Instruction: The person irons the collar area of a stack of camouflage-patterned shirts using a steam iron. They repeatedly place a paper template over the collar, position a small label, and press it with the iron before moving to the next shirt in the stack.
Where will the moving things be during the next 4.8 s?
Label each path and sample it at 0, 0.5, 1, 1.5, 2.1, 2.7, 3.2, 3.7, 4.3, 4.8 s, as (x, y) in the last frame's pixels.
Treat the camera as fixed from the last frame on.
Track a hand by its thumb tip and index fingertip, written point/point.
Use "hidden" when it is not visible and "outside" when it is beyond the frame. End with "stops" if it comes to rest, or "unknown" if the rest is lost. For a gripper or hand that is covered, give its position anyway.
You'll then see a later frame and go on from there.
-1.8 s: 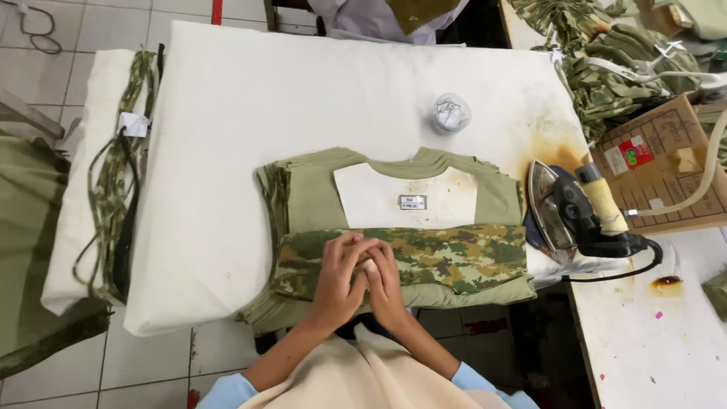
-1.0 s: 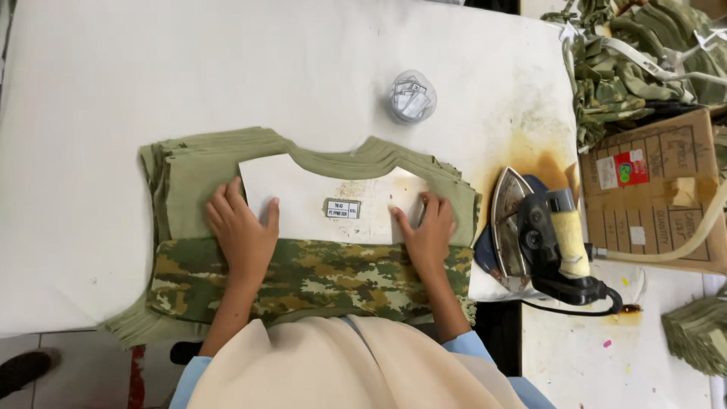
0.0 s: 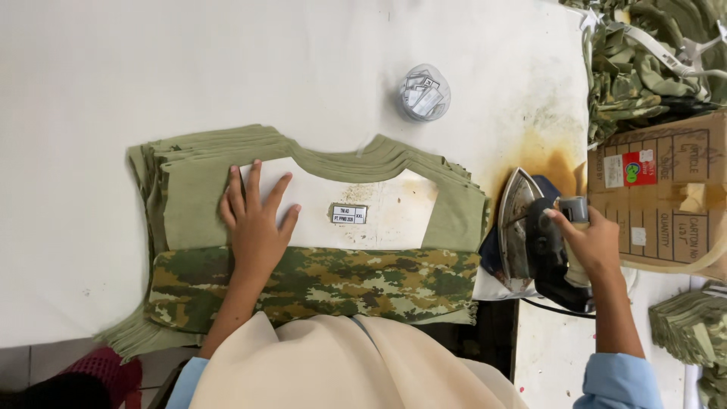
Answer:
white paper collar template: (329, 208) (329, 208) (320, 206) (329, 212) (248, 97) stops
steam iron: (550, 241) (410, 209) (408, 204) (554, 241) stops
green and camouflage shirt panel: (318, 283) (318, 283) (318, 283) (318, 283) (318, 283) (311, 291) (311, 266) (319, 228) (292, 248) (292, 248)
left hand: (296, 205)/(290, 177) (287, 208)/(288, 176) (276, 196)/(243, 151) (263, 191)/(269, 182) (206, 94)/(207, 58) (356, 298)/(356, 292) (221, 232)/(227, 220) (275, 156)/(268, 147) (254, 199)/(234, 164) (231, 176)/(203, 140)
right hand: (551, 212)/(566, 215) (394, 238)/(414, 202) (397, 227)/(412, 197) (559, 213)/(567, 219) (439, 296)/(445, 280) (409, 289)/(416, 292) (467, 227)/(457, 220) (422, 166)/(421, 164) (428, 208)/(443, 183) (401, 198)/(410, 169)

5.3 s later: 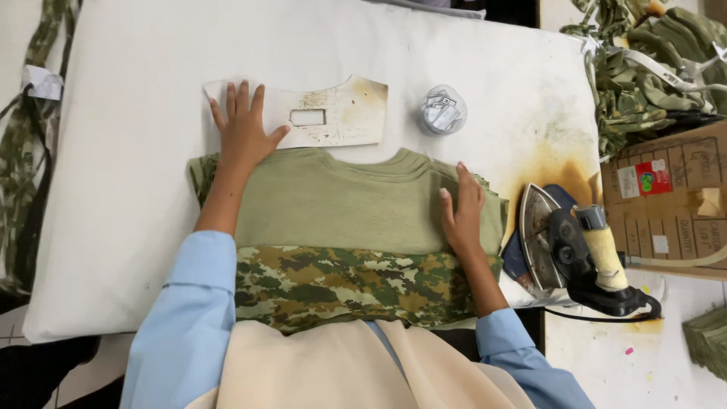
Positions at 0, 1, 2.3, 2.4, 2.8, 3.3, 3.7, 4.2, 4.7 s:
white paper collar template: (291, 115) (354, 170) (357, 209) stops
left hand: (288, 129)/(262, 89) (360, 150)/(354, 147) (329, 229)/(312, 176) (329, 226)/(311, 174) (326, 224)/(309, 172) (327, 226)/(323, 177) stops
right hand: (442, 191)/(456, 165) (496, 202)/(504, 174) (412, 206)/(429, 182) (412, 204)/(428, 180) (403, 212)/(426, 178) (403, 212)/(425, 178) (403, 212)/(426, 179) (466, 105)/(465, 100) (450, 111)/(458, 108)

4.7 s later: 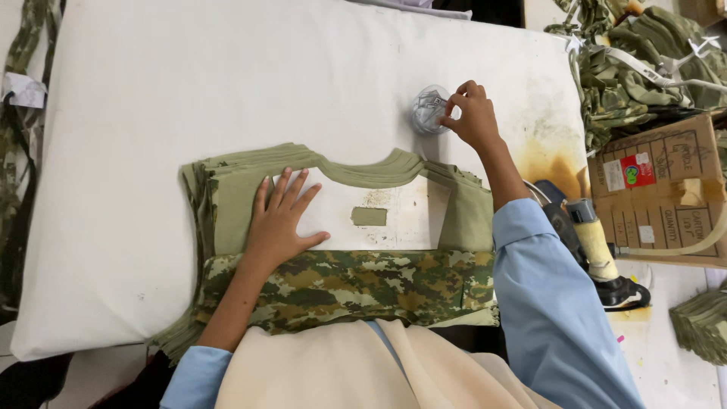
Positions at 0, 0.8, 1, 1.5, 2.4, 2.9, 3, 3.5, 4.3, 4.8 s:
small white size label: (443, 109) (463, 131) (458, 140) (426, 166) (368, 219) stops
right hand: (443, 119)/(451, 116) (464, 120)/(475, 136) (476, 126)/(459, 137) (422, 168)/(420, 156) (367, 216)/(367, 210) (371, 240)/(371, 221) (372, 240)/(371, 221) (372, 239)/(370, 221) (564, 218)/(622, 205) (571, 218)/(593, 222)

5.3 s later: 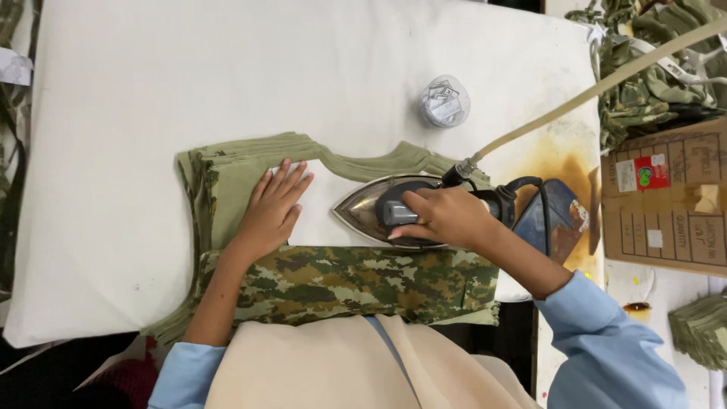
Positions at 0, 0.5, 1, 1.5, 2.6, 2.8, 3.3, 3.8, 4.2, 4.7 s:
white paper collar template: (326, 207) (338, 210) (349, 218) (280, 97) (281, 96) (281, 96) (281, 96) (281, 96) (284, 95) (371, 210)
steam iron: (411, 211) (427, 211) (573, 243) stops
green and camouflage shirt panel: (346, 282) (346, 282) (346, 282) (346, 282) (359, 224) (366, 212) (355, 213) (376, 217) stops
left hand: (300, 204)/(316, 178) (304, 190)/(284, 156) (300, 189)/(305, 179) (196, 86)/(177, 58) (263, 202)/(261, 201) (289, 160)/(293, 153) (292, 173)/(283, 160) (258, 124)/(241, 120) (280, 82)/(277, 75) (386, 207)/(414, 180)
right hand: (396, 234)/(412, 207) (425, 225)/(439, 193) (581, 208)/(593, 224) (560, 222)/(573, 225) (482, 209)/(485, 202) (463, 200)/(469, 192) (424, 222)/(438, 196) (473, 195)/(478, 176) (388, 229)/(382, 221) (444, 212)/(476, 177)

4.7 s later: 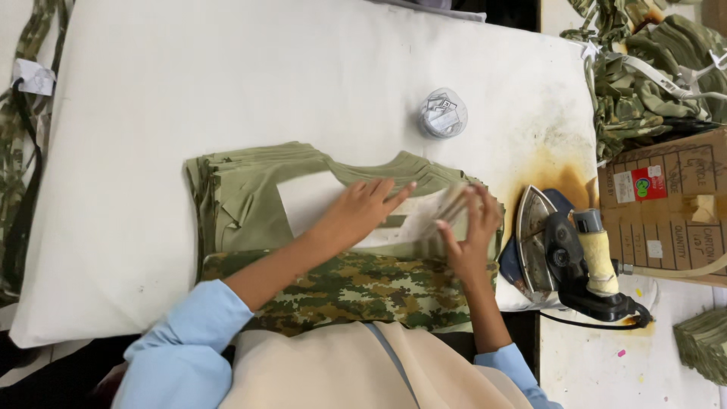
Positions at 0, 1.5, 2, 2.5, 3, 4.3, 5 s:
left hand: (382, 213)/(408, 186) (334, 231)/(314, 181) (336, 236)/(327, 188) stops
right hand: (437, 217)/(468, 184) (400, 230)/(423, 201) (402, 229)/(427, 198) (403, 230)/(426, 198) (450, 123)/(448, 112) (371, 218)/(366, 213) (379, 237)/(374, 223)

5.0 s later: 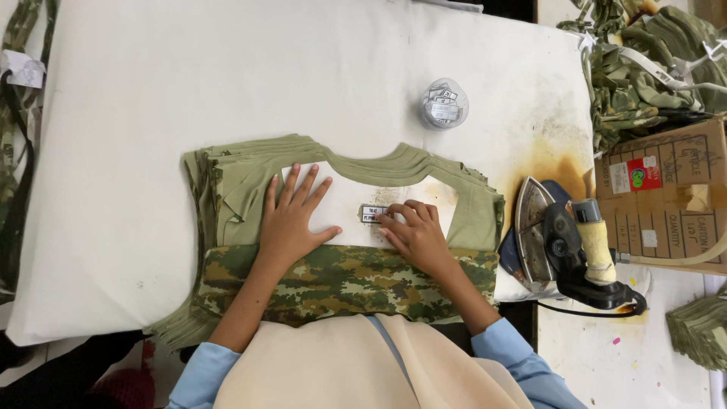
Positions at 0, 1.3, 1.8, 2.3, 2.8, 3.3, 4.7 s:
white paper collar template: (358, 210) (358, 210) (358, 210) (358, 210) (358, 210) (358, 210) (325, 101)
steam iron: (567, 243) (567, 243) (567, 243) (569, 245) (456, 213) (415, 213) (571, 245)
left hand: (341, 230)/(330, 180) (339, 229)/(328, 180) (339, 230)/(330, 180) (341, 231)/(330, 180) (340, 231)/(330, 182) (304, 202)/(291, 169) (234, 56)/(239, 48)
right hand: (382, 230)/(377, 216) (375, 243)/(373, 218) (399, 238)/(400, 213) (571, 211)/(585, 222) (442, 235)/(456, 198) (396, 236)/(404, 207) (429, 252)/(429, 250)

